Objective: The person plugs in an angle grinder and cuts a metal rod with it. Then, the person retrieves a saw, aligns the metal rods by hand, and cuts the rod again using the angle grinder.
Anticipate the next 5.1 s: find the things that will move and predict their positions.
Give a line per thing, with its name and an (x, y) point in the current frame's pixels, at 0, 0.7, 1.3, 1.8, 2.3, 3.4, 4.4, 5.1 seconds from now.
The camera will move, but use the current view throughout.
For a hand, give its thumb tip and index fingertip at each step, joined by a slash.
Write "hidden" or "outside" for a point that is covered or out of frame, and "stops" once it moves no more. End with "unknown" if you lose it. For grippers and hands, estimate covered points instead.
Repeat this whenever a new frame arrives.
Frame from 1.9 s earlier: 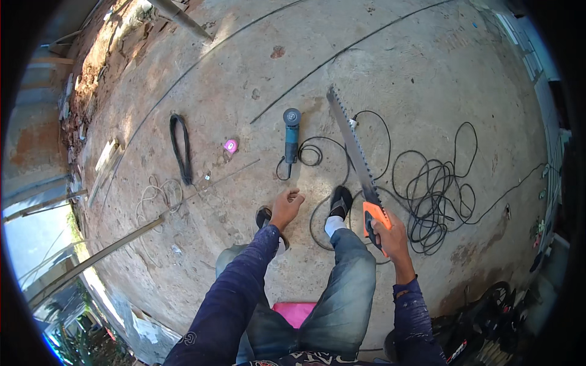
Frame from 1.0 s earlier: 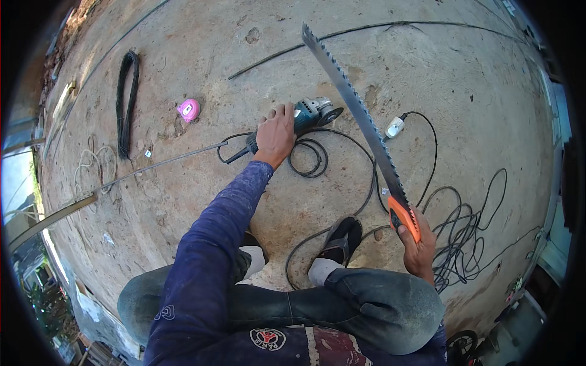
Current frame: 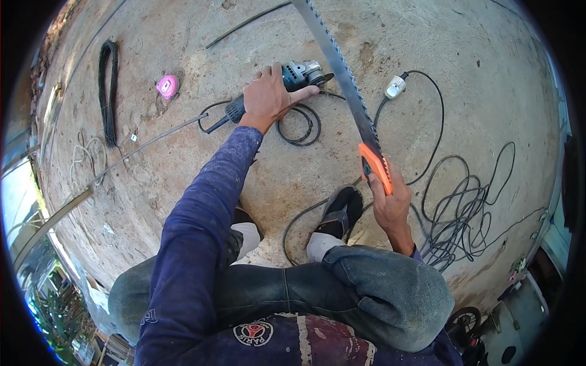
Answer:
hand saw with orange handle: (353, 99) (353, 99) (350, 97) (349, 94) (352, 95) (331, 90) (340, 92) (348, 80)
right hand: (375, 177)/(382, 154) (373, 176)/(381, 153) (372, 171)/(381, 151) (369, 166)/(378, 146) (371, 168)/(381, 149) (364, 160)/(370, 139) (365, 167)/(374, 146) (369, 164)/(378, 144)

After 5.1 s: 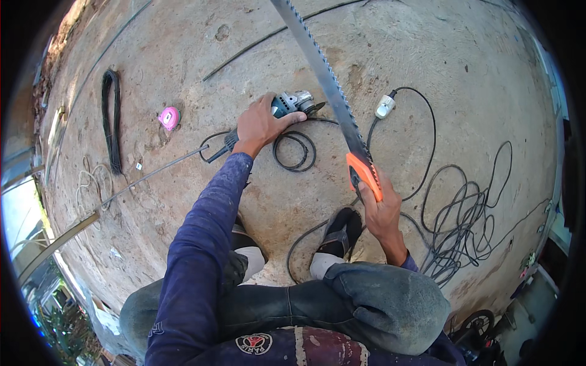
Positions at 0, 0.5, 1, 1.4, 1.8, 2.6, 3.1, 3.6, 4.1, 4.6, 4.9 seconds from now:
hand saw with orange handle: (339, 106) (336, 116) (324, 111) (326, 113) (337, 113) (328, 116) (328, 114) (335, 113) (330, 106) (327, 106) (333, 93)
right hand: (363, 185)/(371, 165) (363, 191)/(371, 172) (356, 184)/(366, 162) (355, 186)/(363, 164) (361, 191)/(369, 172) (356, 186)/(362, 167) (353, 188)/(362, 168) (359, 189)/(367, 170) (361, 175)/(368, 155) (362, 169)/(367, 149) (361, 159)/(369, 136)

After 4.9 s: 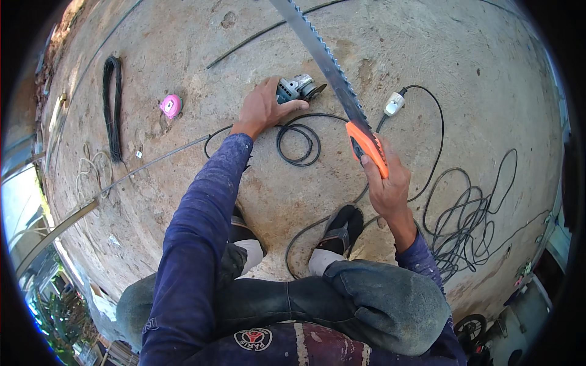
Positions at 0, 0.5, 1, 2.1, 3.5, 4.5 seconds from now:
hand saw with orange handle: (341, 88) (341, 87) (348, 96) (338, 98) (361, 85) (351, 101)
right hand: (366, 158)/(376, 134) (368, 154)/(376, 133) (371, 169)/(380, 150) (363, 156)/(369, 137) (373, 154)/(383, 134) (368, 171)/(376, 152)

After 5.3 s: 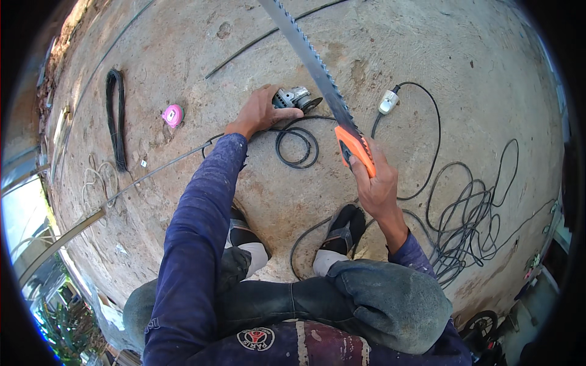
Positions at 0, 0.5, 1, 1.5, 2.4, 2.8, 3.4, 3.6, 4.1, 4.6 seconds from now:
hand saw with orange handle: (330, 93) (331, 96) (458, 154) (480, 137) (484, 122) stops
teal corded angle grinder: (271, 107) (272, 105) (277, 116) (275, 112) (351, 136) (469, 102) (421, 76) (387, 65) (319, 46) (356, 46)
short thin metal rod: (139, 180) (139, 180) (139, 180) (139, 180) (139, 180) (139, 180) (123, 143) (108, 125) (122, 166) (101, 175)
left hand: (302, 115)/(283, 91) (301, 115)/(282, 90) (313, 102)/(306, 100) (271, 119)/(267, 109) (356, 159)/(337, 127) (191, 182)/(186, 157) (165, 94)/(164, 92) (160, 55)/(159, 55) (179, 121)/(176, 113) (181, 81)/(178, 76)
right hand: (357, 157)/(366, 134) (357, 163)/(365, 142) (436, 194)/(435, 190) (473, 150)/(468, 143) (349, 119)/(323, 113) (460, 114)/(475, 92) (430, 115)/(448, 80) (410, 106)/(421, 68) (333, 66)/(346, 42) (354, 67)/(374, 51)

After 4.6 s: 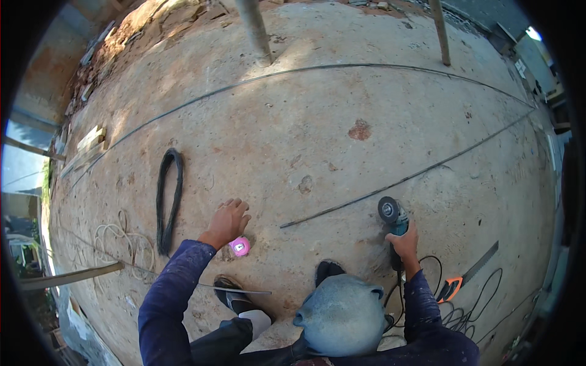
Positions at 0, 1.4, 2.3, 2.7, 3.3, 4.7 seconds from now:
teal corded angle grinder: (398, 229) (395, 243) stops
medium-length steel rebar rod: (430, 168) (419, 84) (372, 75) (361, 81) (384, 79) (376, 73)
long steel rebar rod: (288, 71) (288, 71) (288, 71) (288, 71) (288, 71) (300, 110)
left hand: (250, 218)/(247, 210) (266, 103)/(262, 106) (233, 140)/(228, 127) (213, 137)/(219, 122) (137, 288)/(134, 276) (218, 113)/(221, 103)
right hand: (389, 236)/(406, 221) (381, 249)/(405, 236) (345, 137)/(349, 121) (313, 98)/(320, 85) (324, 96)/(327, 85) (317, 91)/(338, 94)

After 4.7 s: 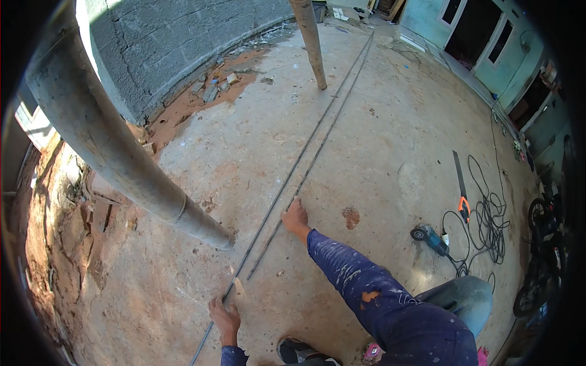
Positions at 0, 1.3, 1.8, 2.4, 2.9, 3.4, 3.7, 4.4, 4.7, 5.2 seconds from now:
teal corded angle grinder: (433, 241) (433, 241) (433, 241) (433, 241) (433, 241) (433, 241) (433, 241) (433, 241) (435, 236) (343, 245)
medium-length steel rebar rod: (316, 157) (300, 167) (295, 178) (282, 195) (294, 197) (295, 195) (295, 195) (324, 186) stops
long steel rebar rod: (259, 231) (246, 255) (241, 267) (240, 264) (251, 252) (240, 262) (241, 261) (251, 249) (255, 246) (244, 260)
left hand: (232, 306)/(223, 297) (229, 302)/(223, 295) (237, 280)/(232, 282) (233, 277)/(231, 286) (240, 273)/(240, 282) (230, 276)/(230, 283) (231, 276)/(229, 285) (230, 274)/(230, 282) (239, 273)/(238, 280) (238, 273)/(234, 280)
right hand: (282, 213)/(297, 200) (275, 208)/(288, 198) (280, 205)/(298, 189) (306, 210)/(310, 194) (457, 221)/(458, 217) (274, 244)/(267, 238) (272, 243)/(266, 241) (440, 225)/(442, 215) (439, 244)/(439, 233) (357, 237)/(345, 239)

